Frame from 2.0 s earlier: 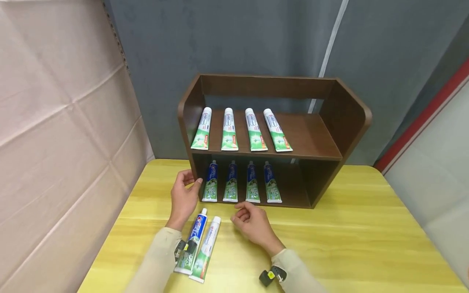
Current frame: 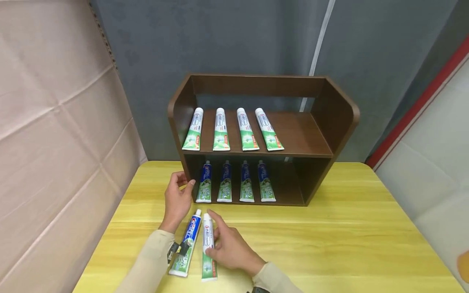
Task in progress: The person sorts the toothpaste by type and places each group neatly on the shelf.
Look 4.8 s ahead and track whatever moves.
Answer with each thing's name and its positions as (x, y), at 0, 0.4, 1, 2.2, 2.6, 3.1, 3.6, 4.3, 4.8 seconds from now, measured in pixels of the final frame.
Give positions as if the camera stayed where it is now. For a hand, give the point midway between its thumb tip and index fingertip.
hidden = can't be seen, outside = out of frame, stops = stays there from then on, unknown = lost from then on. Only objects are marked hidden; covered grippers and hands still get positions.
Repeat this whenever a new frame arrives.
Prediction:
white and green toothpaste tube: (209, 247) (214, 245) (225, 238) (253, 221) (265, 212) (277, 198) (292, 172) (298, 135) (296, 125)
right hand: (204, 234) (209, 233) (219, 239) (252, 220) (264, 210) (278, 193) (293, 166) (299, 128) (295, 119)

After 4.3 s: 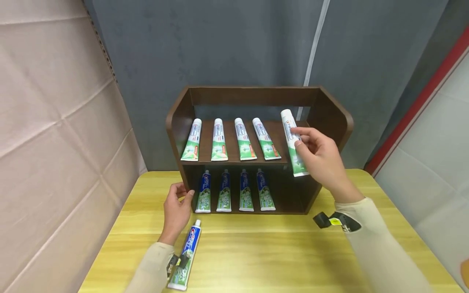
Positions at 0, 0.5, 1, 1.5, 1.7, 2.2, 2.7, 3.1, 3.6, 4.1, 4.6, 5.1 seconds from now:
white and green toothpaste tube: (294, 142) (293, 133) (290, 135) stops
right hand: (294, 136) (291, 127) (288, 129) (290, 130) (291, 129) (297, 130) (294, 141) (287, 158) (270, 180) (255, 194) (236, 206) (217, 220)

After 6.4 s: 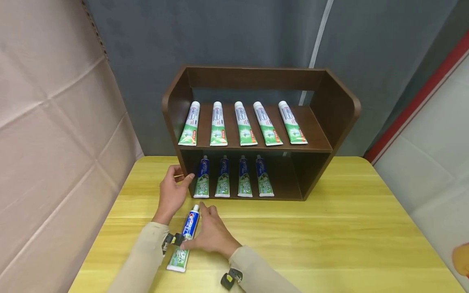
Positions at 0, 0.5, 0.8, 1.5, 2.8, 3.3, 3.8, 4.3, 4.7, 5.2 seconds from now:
blue and green toothpaste tube: (186, 238) (187, 238) (188, 239) (194, 236) (222, 218) (238, 210) (250, 203) (264, 190) (273, 182) (279, 177)
right hand: (189, 224) (186, 225) (189, 226) (193, 223) (217, 219) (233, 213) (247, 205) (261, 192) (271, 182) (277, 175)

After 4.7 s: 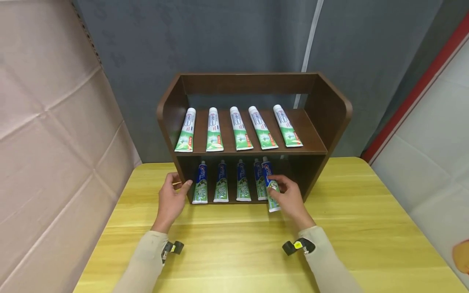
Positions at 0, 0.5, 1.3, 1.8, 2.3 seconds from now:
blue and green toothpaste tube: (270, 185) (277, 179) (280, 179) stops
right hand: (268, 185) (275, 178) (278, 175) stops

